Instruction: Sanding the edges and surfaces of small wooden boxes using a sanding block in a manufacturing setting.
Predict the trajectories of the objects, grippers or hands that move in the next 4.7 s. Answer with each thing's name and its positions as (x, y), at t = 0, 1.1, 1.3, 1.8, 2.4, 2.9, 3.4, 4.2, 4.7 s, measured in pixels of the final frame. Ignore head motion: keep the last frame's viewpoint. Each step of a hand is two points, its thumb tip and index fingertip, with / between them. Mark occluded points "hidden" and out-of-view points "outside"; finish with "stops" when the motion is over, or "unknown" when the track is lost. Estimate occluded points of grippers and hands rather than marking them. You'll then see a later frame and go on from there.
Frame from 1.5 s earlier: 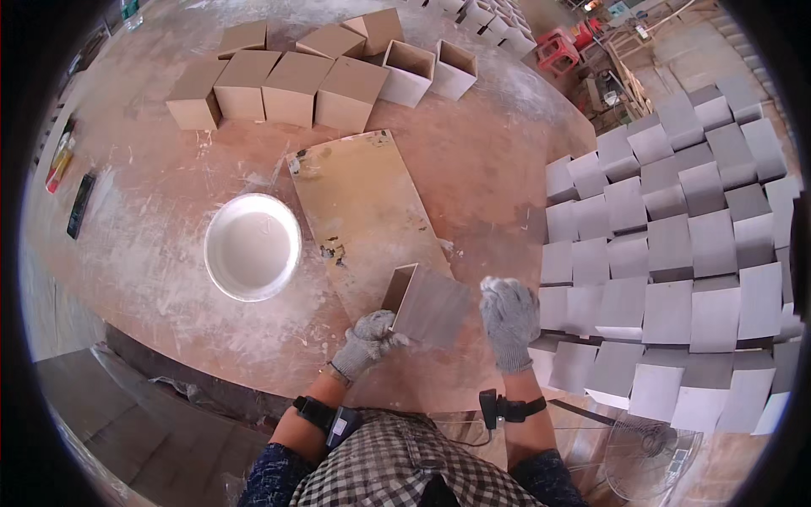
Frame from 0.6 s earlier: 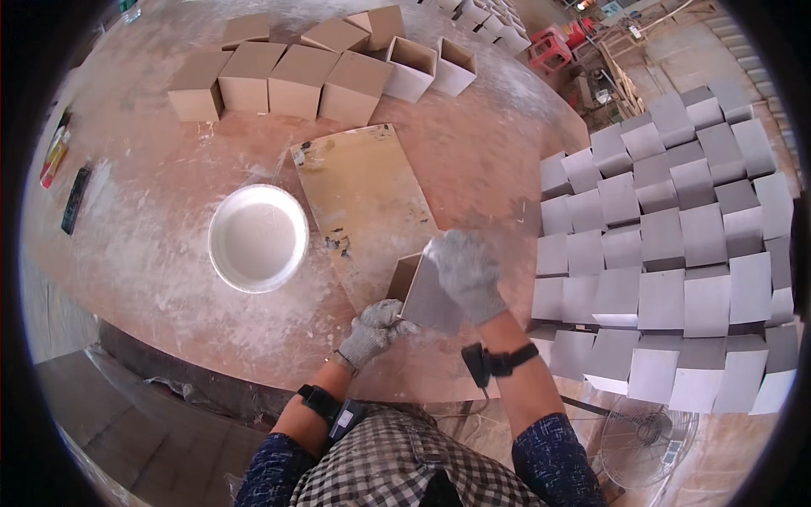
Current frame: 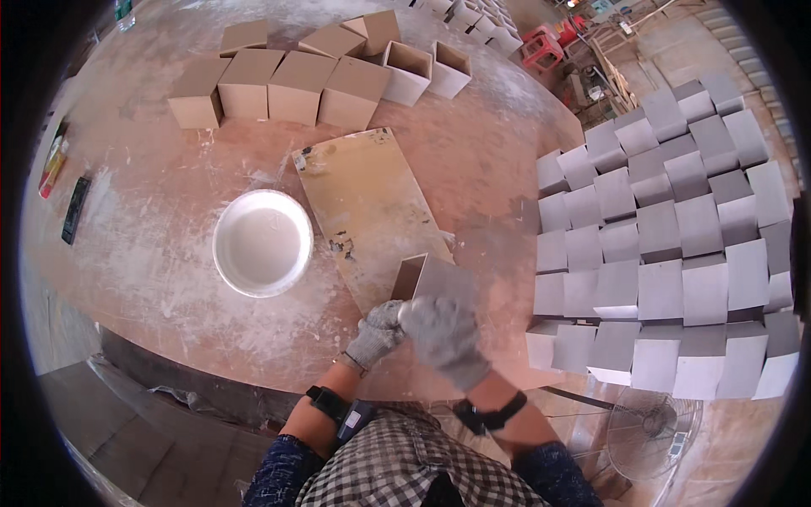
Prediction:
small open wooden box: (431, 281) (440, 280) (429, 290) (440, 284) (414, 268) (417, 278) (403, 308) stops
gray rubbing cloth: (417, 317) (400, 307) (409, 363) (505, 365) (443, 298) (457, 295) (448, 320) (454, 310) (453, 292)
left hand: (413, 329)/(406, 314) (408, 331)/(408, 315) (402, 329)/(404, 314) (423, 301)/(421, 292) (414, 310)/(411, 296) (420, 325)/(419, 308) (402, 358)/(408, 339) (403, 358)/(412, 339) (400, 356)/(402, 344)
right hand: (418, 324)/(416, 312) (390, 317)/(390, 303) (401, 367)/(399, 360) (518, 356)/(523, 347) (439, 300)/(438, 292) (460, 303)/(457, 291) (456, 314)/(453, 303) (454, 311)/(455, 297) (446, 308)/(451, 294)

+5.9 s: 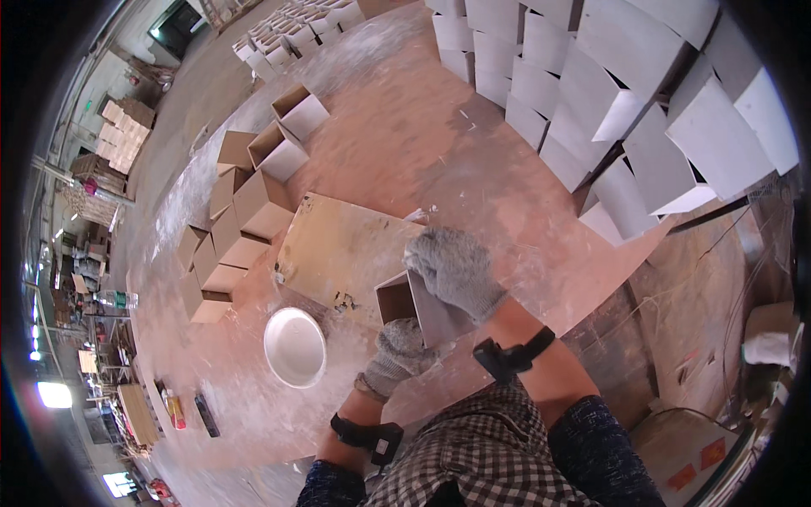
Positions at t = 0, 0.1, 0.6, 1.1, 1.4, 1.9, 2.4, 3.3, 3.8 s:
small open wooden box: (421, 308) (395, 298) (415, 307) (413, 314) (417, 309) (418, 312) (420, 310) (416, 314) (426, 310)
gray rubbing cloth: (419, 255) (415, 314) (461, 314) (462, 315) (468, 304) (482, 232) (441, 277) (460, 314) (441, 274)
right hand: (420, 270)/(413, 260) (417, 324)/(410, 314) (460, 293)/(458, 282) (455, 288)/(457, 282) (455, 275)/(454, 268) (486, 203)/(482, 192) (451, 294)/(441, 274) (464, 320)/(457, 306) (444, 282)/(437, 272)

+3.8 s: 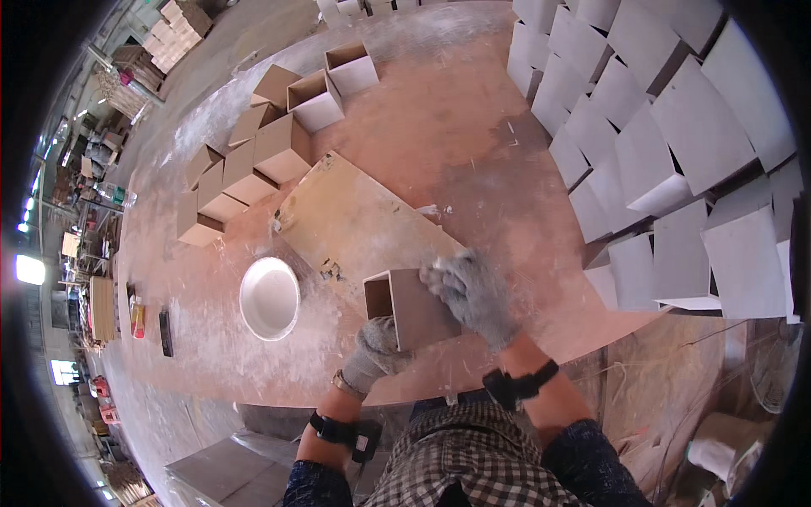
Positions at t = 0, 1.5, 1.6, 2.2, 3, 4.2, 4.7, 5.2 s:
small open wooden box: (411, 307) (415, 298) (412, 292) (414, 307) (362, 321) (379, 321) (368, 325) (380, 336)
gray rubbing cloth: (438, 279) (420, 350) (420, 337) (469, 248) (450, 317) (454, 297) (498, 360) (507, 303)
left hand: (423, 347)/(423, 328) (422, 348)/(423, 333) (422, 348)/(422, 333) (419, 353)/(428, 333) (367, 383)/(382, 362) (379, 385)/(398, 366) (368, 387)/(385, 366) (383, 394)/(391, 366)
right hand: (438, 288)/(435, 275) (417, 346)/(412, 335) (416, 343)/(413, 331) (471, 224)/(471, 216) (454, 295)/(454, 266) (453, 300)/(456, 267) (544, 293)/(521, 303) (550, 286)/(530, 256)

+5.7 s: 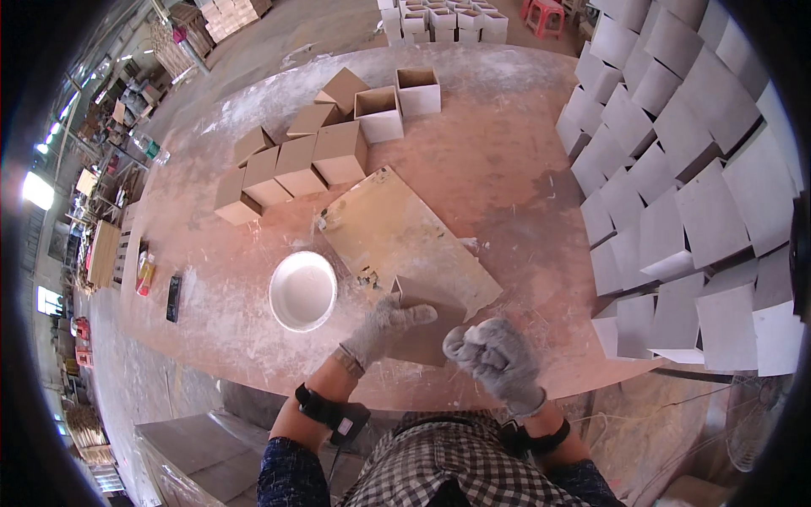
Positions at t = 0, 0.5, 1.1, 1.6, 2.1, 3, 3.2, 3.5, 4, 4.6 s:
small open wooden box: (426, 323) (415, 302) (412, 314) (422, 321) (427, 316) (429, 321) (434, 317) (433, 320) (432, 319) (444, 317)
gray rubbing cloth: (469, 349) (437, 318) (440, 314) (439, 369) (446, 354) (449, 367) (457, 288) (460, 358) (456, 358) (464, 272)
left hand: (435, 314)/(438, 310) (412, 338)/(415, 314) (431, 356)/(432, 338) (428, 362)/(428, 343) (430, 361)/(429, 344) (434, 363)/(434, 342) (441, 361)/(442, 343) (440, 360)/(441, 343) (446, 365)/(443, 348) (452, 360)/(455, 346)
right hand: (466, 354)/(472, 335) (436, 315)/(443, 303) (441, 323)/(444, 305) (433, 360)/(442, 351) (438, 345)/(444, 336) (440, 359)/(448, 348) (446, 290)/(456, 279) (448, 349)/(459, 341) (448, 343)/(461, 339) (459, 271)/(472, 275)

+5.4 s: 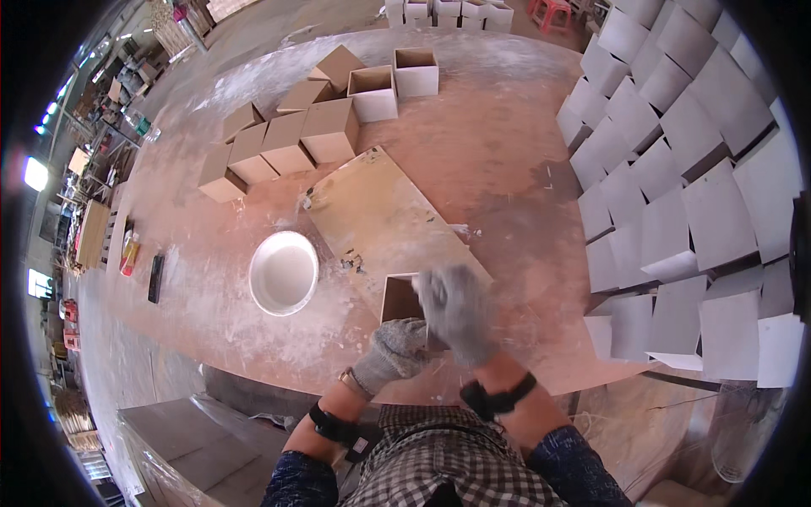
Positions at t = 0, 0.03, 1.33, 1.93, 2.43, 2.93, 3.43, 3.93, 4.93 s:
small open wooden box: (411, 303) (416, 305) (424, 298) (423, 310) (415, 298) (414, 304) (422, 302) (404, 349) (408, 310)
gray rubbing cloth: (430, 292) (431, 272) (419, 342) (495, 341) (432, 337) (442, 290) (512, 372) (467, 373) (444, 332)
left hand: (435, 356)/(440, 339) (436, 356)/(441, 338) (429, 360)/(430, 335) (419, 356)/(424, 339) (435, 351)/(436, 335) (438, 353)/(441, 335) (431, 347)/(433, 331) (419, 356)/(423, 337) (423, 358)/(423, 322)
right hand: (423, 287)/(439, 292) (426, 263)/(443, 271) (410, 334)/(424, 330) (509, 322)/(505, 330) (424, 333)/(435, 328) (433, 275)/(448, 283) (505, 374)/(507, 369) (457, 370)/(461, 367) (432, 316)/(439, 316)

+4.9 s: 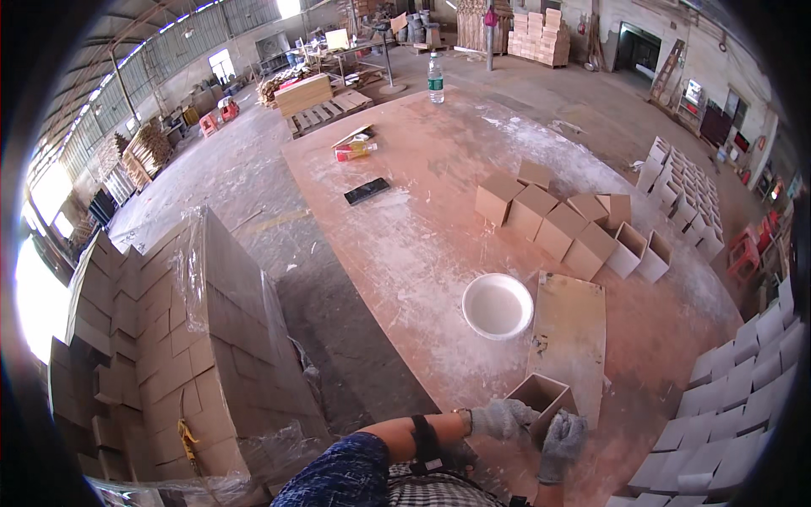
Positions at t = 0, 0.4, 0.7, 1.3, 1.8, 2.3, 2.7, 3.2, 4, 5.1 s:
small open wooden box: (544, 402) (551, 392) (552, 390) (557, 386) (557, 386) (559, 386) (559, 387) (552, 400) (548, 398) (531, 409)
gray rubbing cloth: (555, 432) (545, 434) (549, 429) (556, 425) (557, 424) (558, 424) (558, 423) (585, 409) (553, 431) (560, 413)
left hand: (520, 438)/(544, 417) (529, 425)/(549, 413) (540, 423)/(551, 410) (542, 416)/(554, 407) (537, 419)/(549, 411) (541, 416)/(557, 409) (541, 417)/(553, 408) (539, 436)/(547, 427) (530, 442)/(540, 433) (507, 444)/(525, 433)
right hand: (560, 417)/(561, 421) (545, 418)/(548, 428) (549, 413)/(551, 419) (560, 410)/(560, 414) (559, 410)/(560, 416) (562, 409)/(562, 416) (563, 409)/(562, 416) (586, 399)/(584, 406) (560, 415)/(561, 427) (562, 401)/(565, 408)

